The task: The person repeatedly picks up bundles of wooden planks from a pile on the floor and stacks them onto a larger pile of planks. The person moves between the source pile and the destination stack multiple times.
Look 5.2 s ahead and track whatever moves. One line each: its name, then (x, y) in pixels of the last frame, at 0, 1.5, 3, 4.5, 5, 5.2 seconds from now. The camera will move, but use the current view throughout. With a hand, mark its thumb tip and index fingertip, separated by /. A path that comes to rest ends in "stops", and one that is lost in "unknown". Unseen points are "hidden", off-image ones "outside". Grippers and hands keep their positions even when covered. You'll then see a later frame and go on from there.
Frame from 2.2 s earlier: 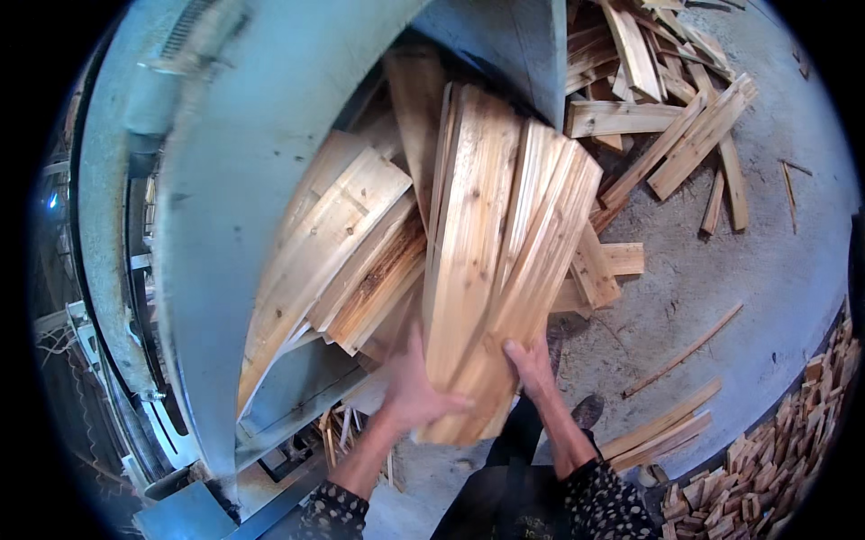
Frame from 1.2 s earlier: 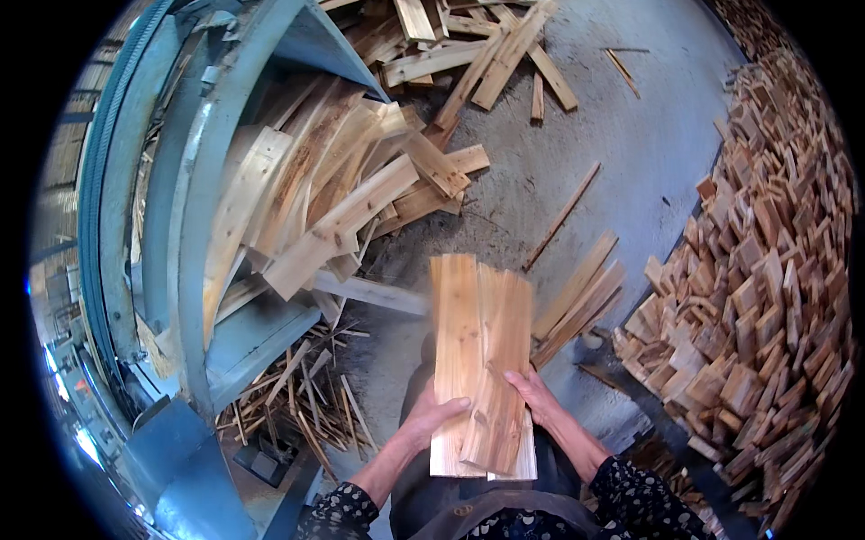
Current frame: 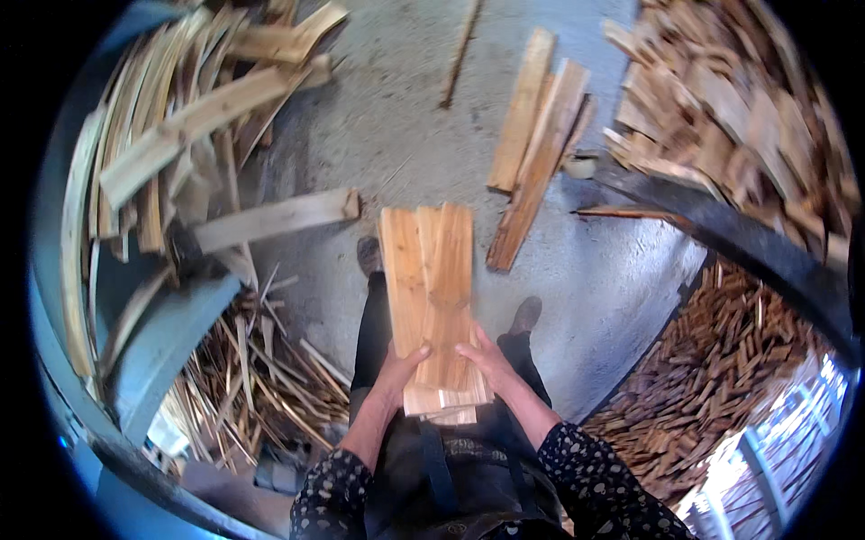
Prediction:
bundle of light wooden planks: (432, 308) (792, 379) (797, 377) hidden hidden hidden
left hand: (426, 347)/(414, 332) (689, 389)/(695, 360) (809, 338)/(803, 330) (322, 431)/(304, 410) (96, 281)/(76, 274) (75, 274)/(53, 264)
right hand: (457, 343)/(469, 323) (679, 403)/(684, 391) (781, 401)/(782, 400) (478, 492)/(461, 466) (206, 250)/(220, 229) (193, 184)/(213, 186)

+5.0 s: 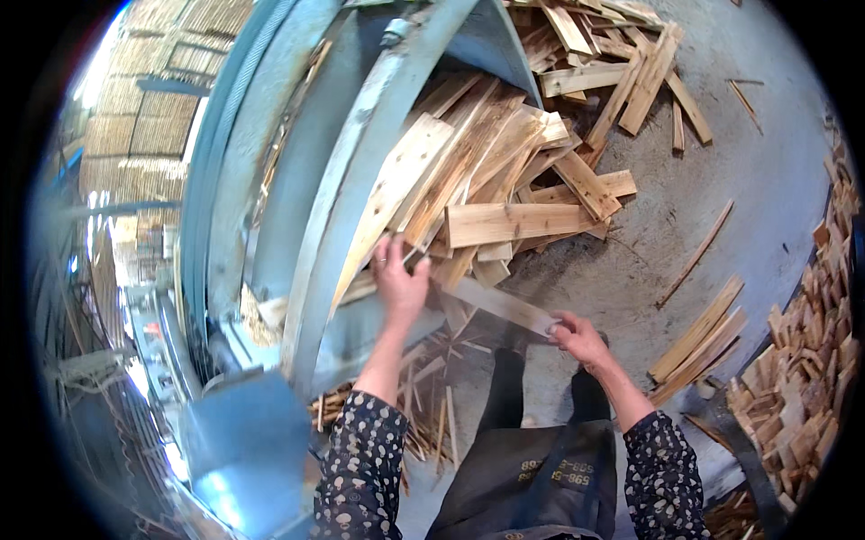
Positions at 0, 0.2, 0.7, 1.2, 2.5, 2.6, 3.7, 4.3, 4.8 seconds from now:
bundle of bark-streaked planks: (439, 169) (439, 169) (428, 183) (428, 202) (513, 310) (527, 323) (579, 361) (542, 243) (472, 171)
left hand: (424, 265)/(401, 238) (393, 234)/(370, 203) (373, 229)/(354, 219) (379, 239)/(357, 242) (484, 349)/(479, 317) (479, 329)/(475, 299) (476, 365)/(477, 328) (439, 223)/(436, 233) (406, 166)/(385, 165)
right hand: (551, 333)/(551, 318) (535, 265)/(534, 267) (525, 231)/(516, 240) (530, 229)/(528, 231) (514, 318)/(509, 313) (527, 322)/(522, 319) (592, 373)/(586, 363) (557, 266)/(557, 250) (551, 182)/(569, 167)

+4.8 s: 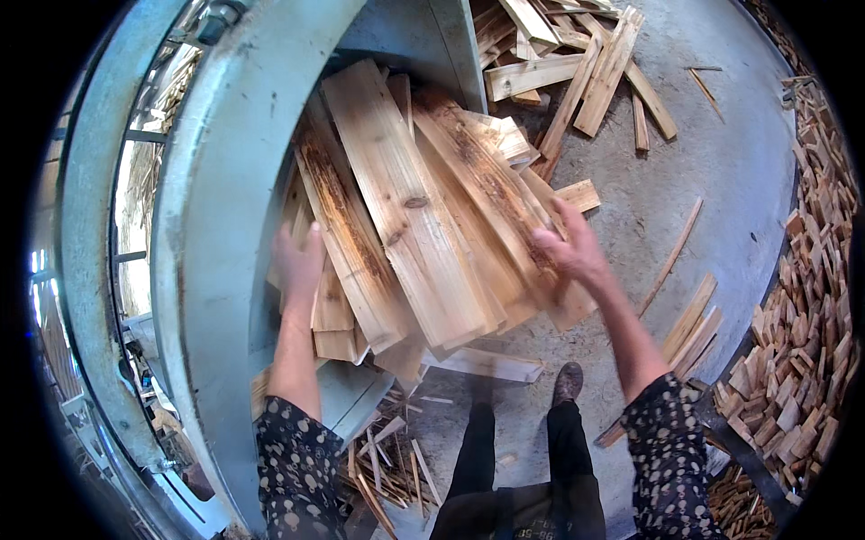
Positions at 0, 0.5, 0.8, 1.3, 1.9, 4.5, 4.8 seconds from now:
bundle of bark-streaked planks: (412, 216) (418, 215) (403, 222) (417, 235) (435, 250) outside hidden
left hand: (316, 226)/(289, 224) (333, 250)/(335, 247) (350, 261)/(336, 251) (368, 260)/(363, 253) (376, 286)/(366, 266) outside unknown
right hand: (535, 232)/(554, 201) (499, 230)/(504, 197) (446, 286)/(484, 226) (475, 246)/(468, 223) (506, 227)/(483, 221) unknown

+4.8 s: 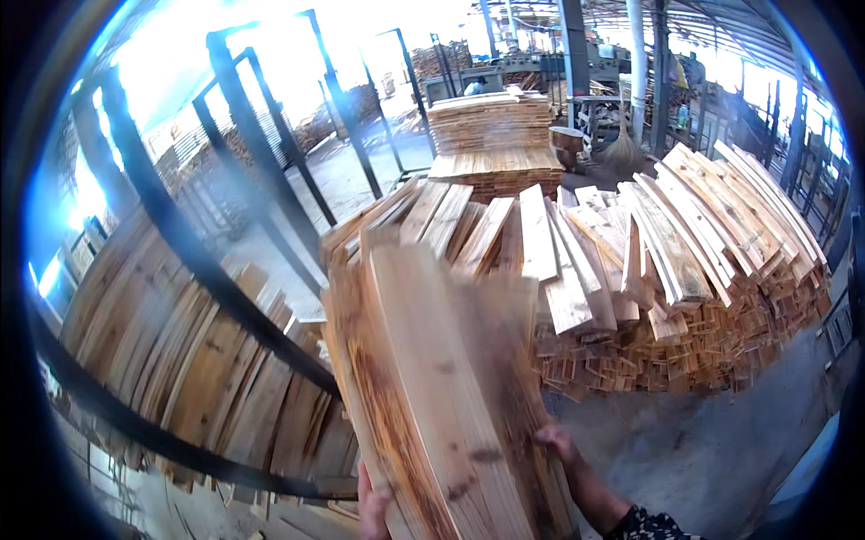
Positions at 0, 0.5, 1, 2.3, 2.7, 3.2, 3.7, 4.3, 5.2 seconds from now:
bundle of bark-streaked planks: (439, 405) (457, 239) (446, 228) (440, 248) (447, 226) (459, 238) (472, 238) (474, 250) (474, 250)
left hand: (387, 489)/(377, 455) (417, 246)/(407, 237) (396, 253)/(390, 239) (363, 328)/(384, 340) (361, 303)/(389, 313) (374, 303)/(395, 311) (376, 313)/(399, 311) (394, 332)/(413, 338) (431, 333)/(451, 331)
right hand: (539, 442)/(526, 414) (480, 235)/(500, 217) (473, 259)/(481, 245) (429, 183)/(434, 180) (441, 151)/(449, 162) (481, 168)/(485, 181) (524, 172)/(530, 187) (543, 195)/(550, 198) (568, 210)/(574, 197)

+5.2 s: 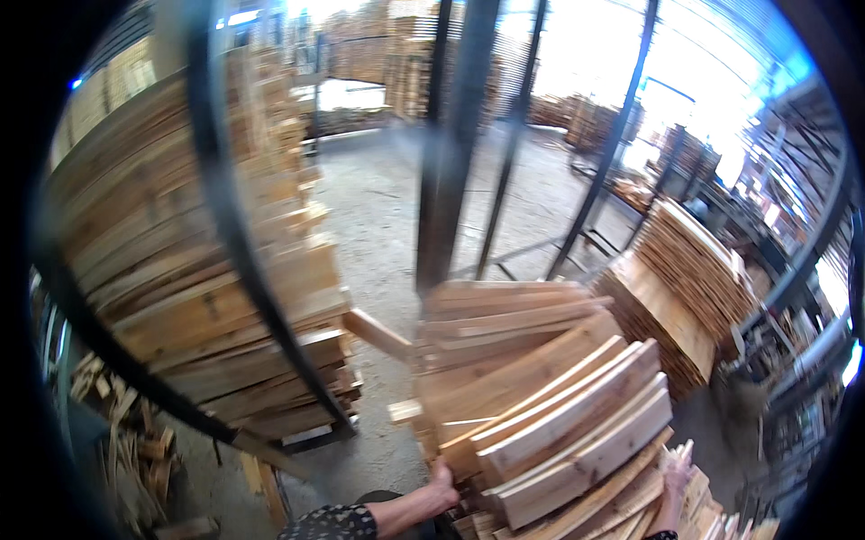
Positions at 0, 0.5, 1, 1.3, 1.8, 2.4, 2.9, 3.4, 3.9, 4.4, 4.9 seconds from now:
left hand: (446, 451)/(465, 460) outside outside outside outside (127, 513)/(121, 508) (124, 499)/(116, 487) (129, 505)/(126, 504) unknown
right hand: (672, 454)/(688, 445) outside outside outside outside (158, 506)/(162, 507) (171, 520)/(175, 523) (150, 504)/(153, 501) (135, 499)/(139, 496) (136, 499)/(142, 500) (132, 492)/(139, 498)

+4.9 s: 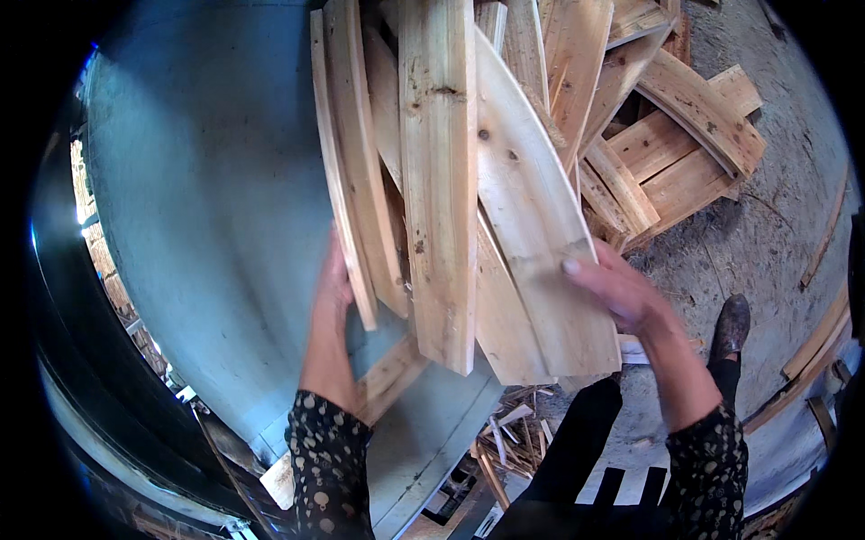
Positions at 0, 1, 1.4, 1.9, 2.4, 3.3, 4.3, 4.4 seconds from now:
bundle of pale knotty planks: (453, 196) (463, 207) (463, 216) (485, 226) (509, 232) (532, 230) (524, 221) (526, 234)
left hand: (336, 220)/(367, 217) (358, 247)/(357, 246) (380, 245)/(381, 250) (357, 216)/(360, 221) (358, 235)/(378, 242) (447, 347)/(419, 307) (428, 288)/(462, 270) (435, 315)/(480, 292)
right hand: (569, 274)/(546, 238) (563, 300)/(531, 258) (560, 307)/(523, 259) (567, 303)/(535, 270) (618, 304)/(581, 261) (660, 315)/(626, 246) (649, 310)/(612, 256) (649, 333)/(614, 275)

